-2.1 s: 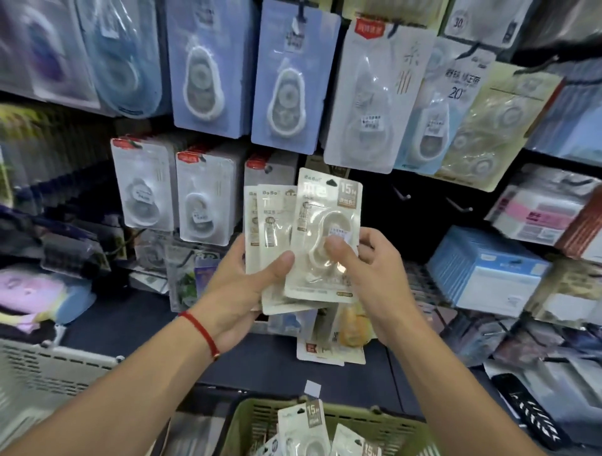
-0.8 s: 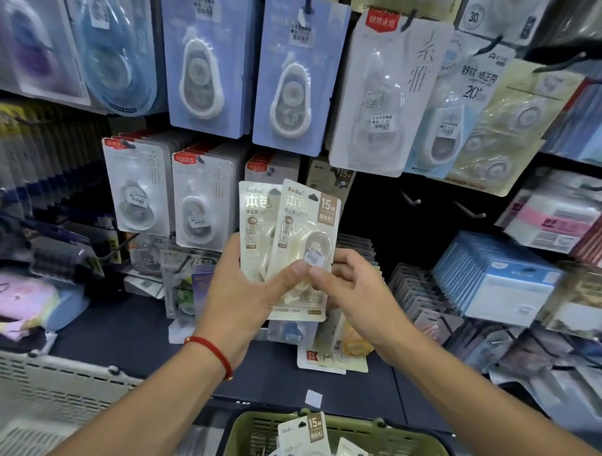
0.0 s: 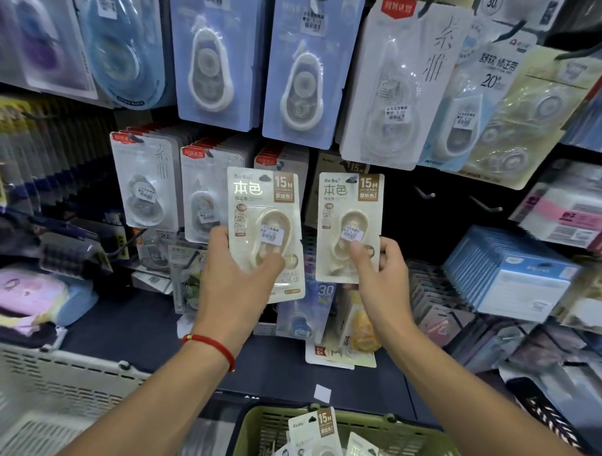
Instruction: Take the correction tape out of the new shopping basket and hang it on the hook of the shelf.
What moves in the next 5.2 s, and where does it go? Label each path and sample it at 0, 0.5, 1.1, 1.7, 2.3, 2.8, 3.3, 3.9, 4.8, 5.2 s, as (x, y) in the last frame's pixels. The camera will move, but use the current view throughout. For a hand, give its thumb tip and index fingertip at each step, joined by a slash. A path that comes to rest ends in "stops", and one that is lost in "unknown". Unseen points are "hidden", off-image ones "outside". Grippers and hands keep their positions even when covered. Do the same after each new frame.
cream 15M correction tape pack: (349, 228) (346, 185) (346, 185) hidden hidden hidden hidden hidden hidden hidden
cream 15M correction tape pack: (266, 233) (290, 234) (356, 237) (333, 198) (329, 192) (355, 242) stops
cream 15M correction tape pack: (315, 436) (315, 436) (315, 436) (315, 436) (315, 436) outside outside outside outside outside
cream 15M correction tape pack: hidden hidden hidden hidden hidden outside outside outside outside (303, 455)
cream 15M correction tape pack: (363, 447) (363, 447) (363, 447) (363, 447) (363, 447) outside outside outside (251, 441) (257, 416)
left hand: (281, 249)/(258, 231) (289, 262)/(282, 231) (332, 283)/(313, 225) (287, 278)/(293, 226) (281, 283)/(295, 237) outside outside outside outside/(264, 436) (295, 444)/(275, 413)
right hand: (352, 238)/(360, 240) (345, 220)/(340, 225) (366, 234)/(370, 225) (335, 237)/(345, 205) (331, 245)/(325, 214) outside outside outside outside/(342, 454) (360, 443)/(364, 426)

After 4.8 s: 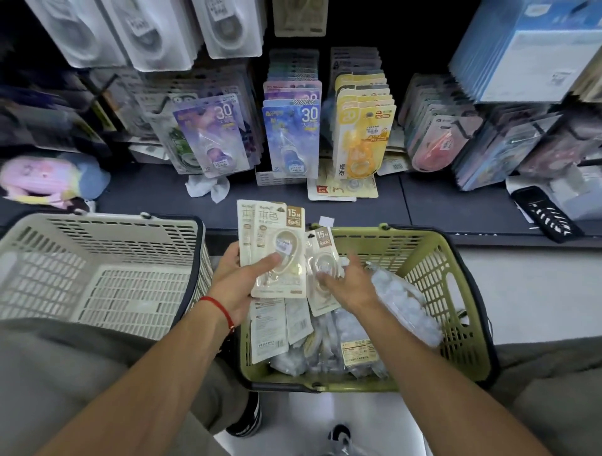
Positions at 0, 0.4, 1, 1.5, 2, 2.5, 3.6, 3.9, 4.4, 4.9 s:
cream 15M correction tape pack: (323, 270) (345, 228) outside outside outside outside hidden hidden hidden hidden
cream 15M correction tape pack: (280, 251) (283, 231) outside outside outside outside outside outside outside hidden
cream 15M correction tape pack: (246, 235) (244, 214) (180, 22) outside outside (204, 25) (232, 23) (264, 22) outside (302, 12)
left hand: (283, 259)/(268, 242) (287, 237)/(269, 221) (247, 64)/(203, 24) (188, 21)/outside (214, 17)/outside (236, 39)/(199, 7) (241, 67)/(215, 22) (265, 64)/(243, 15) (277, 73)/(252, 8) (255, 85)/(248, 22)
right hand: (317, 270)/(343, 257) (346, 233)/(352, 224) (302, 34)/(326, 23) outside (311, 1)/(349, 1) (277, 49)/(302, 30) outside/(337, 15) (270, 22)/(275, 20) outside (309, 20)/outside

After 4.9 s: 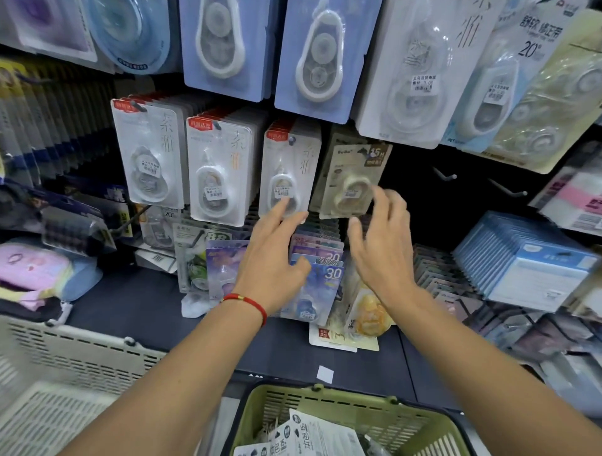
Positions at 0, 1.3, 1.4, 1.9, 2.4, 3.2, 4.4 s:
cream 15M correction tape pack: hidden outside outside (247, 431) (254, 442) (173, 415) (158, 431)
cream 15M correction tape pack: (325, 436) (325, 436) (325, 436) (304, 424) (311, 399) (198, 424) (168, 406)
left hand: (301, 257)/(306, 209) outside outside/(272, 451) (244, 447)/(255, 416) (242, 444)/(257, 420) (218, 443)/(193, 418) (227, 447)/(188, 429)
right hand: (355, 217)/(374, 187) outside outside outside/(330, 434) (345, 410)/(333, 422) outside outside

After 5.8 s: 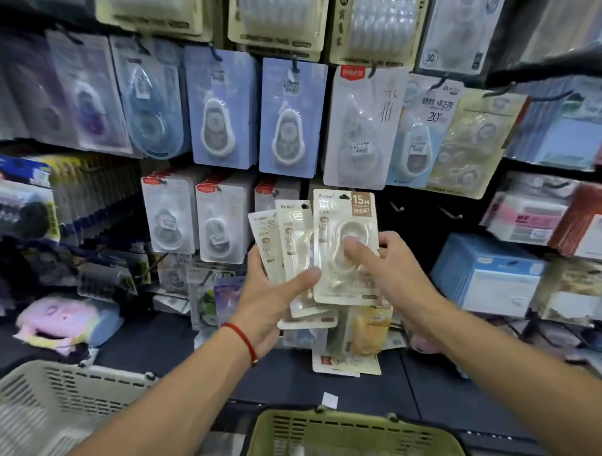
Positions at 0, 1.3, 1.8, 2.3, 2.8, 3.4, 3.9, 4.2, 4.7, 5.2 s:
cream 15M correction tape pack: (265, 243) (239, 234) (249, 242) (234, 228) (253, 239) (275, 253) (265, 251) (267, 254) (326, 249) (336, 242)
cream 15M correction tape pack: (296, 254) (261, 240) (278, 252) (278, 257) (297, 261) (339, 245) (330, 227) (328, 226) (335, 190) hidden
cream 15M correction tape pack: (315, 315) (290, 246) (320, 252) (334, 240) (332, 217) (332, 217) hidden hidden hidden hidden
cream 15M correction tape pack: (345, 246) (332, 197) (332, 197) (332, 197) hidden hidden hidden hidden hidden hidden
left hand: (324, 279)/(286, 238) (303, 264)/(259, 231) (304, 262)/(264, 233) (290, 250)/(235, 218) (308, 256)/(268, 232) (284, 257)/(263, 233) (275, 257)/(254, 235) (276, 254)/(257, 236) (329, 270)/(304, 237) (325, 270)/(308, 230)
right hand: (344, 236)/(357, 238) (329, 229)/(324, 233) (324, 246)/(330, 247) (341, 237)/(347, 234) (318, 254)/(312, 253) (347, 238)/(353, 233) (339, 244)/(359, 229) (328, 273)/(321, 243) (343, 245)/(337, 252) (353, 245)/(364, 228)

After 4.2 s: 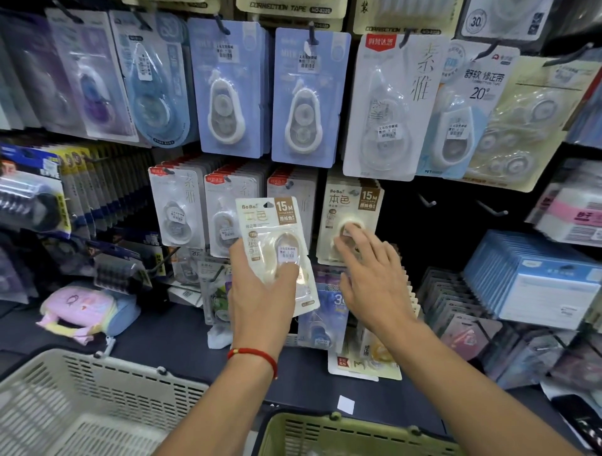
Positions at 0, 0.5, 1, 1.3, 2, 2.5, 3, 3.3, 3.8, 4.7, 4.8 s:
cream 15M correction tape pack: (277, 254) (345, 249) (356, 241) (350, 236) (346, 239) stops
cream 15M correction tape pack: (348, 223) (356, 182) hidden hidden hidden hidden hidden hidden hidden hidden hidden
left hand: (288, 254)/(266, 233) (348, 274)/(320, 236) (343, 272)/(325, 227) (336, 270)/(319, 229) (360, 376)/(368, 359) outside outside outside outside outside outside
right hand: (347, 275)/(339, 241) (365, 246)/(358, 253) (376, 245)/(389, 226) (358, 271)/(358, 234) (416, 433)/(412, 424) outside outside outside outside outside outside

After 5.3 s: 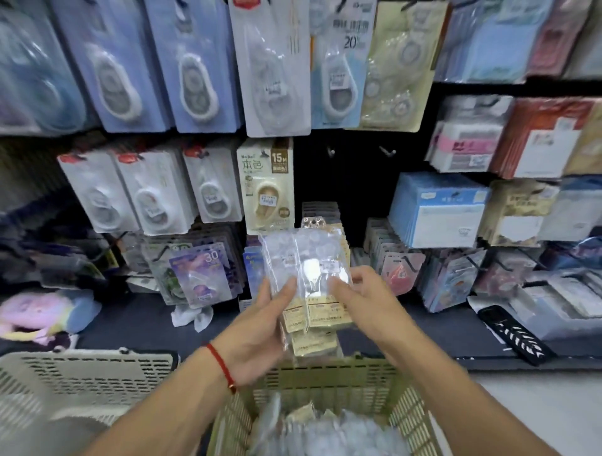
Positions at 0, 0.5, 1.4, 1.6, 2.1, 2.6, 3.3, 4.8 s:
clear correction tape pouch with yellow label: (325, 273) (328, 176) (321, 171) (308, 137) (308, 137) (308, 137) hidden hidden
clear correction tape pouch with yellow label: (285, 273) (272, 231) (271, 217) (276, 220) (320, 212) (340, 197) (333, 196) (321, 152)
clear correction tape pouch with yellow label: hidden hidden hidden hidden (275, 217) (271, 220) (271, 219) (337, 198)
left hand: (299, 285)/(284, 269) (287, 251)/(259, 202) (292, 239)/(261, 198) (303, 247)/(267, 202) (298, 225)/(277, 200) (287, 233)/(262, 204) (291, 235)/(270, 205) (280, 237)/(274, 205)
right hand: (329, 273)/(336, 273) (344, 206)/(349, 201) (348, 197)/(348, 209) (344, 209)/(347, 209) (334, 218)/(327, 226) (361, 200)/(354, 211) (348, 216)/(352, 224) (355, 194)/(346, 208)

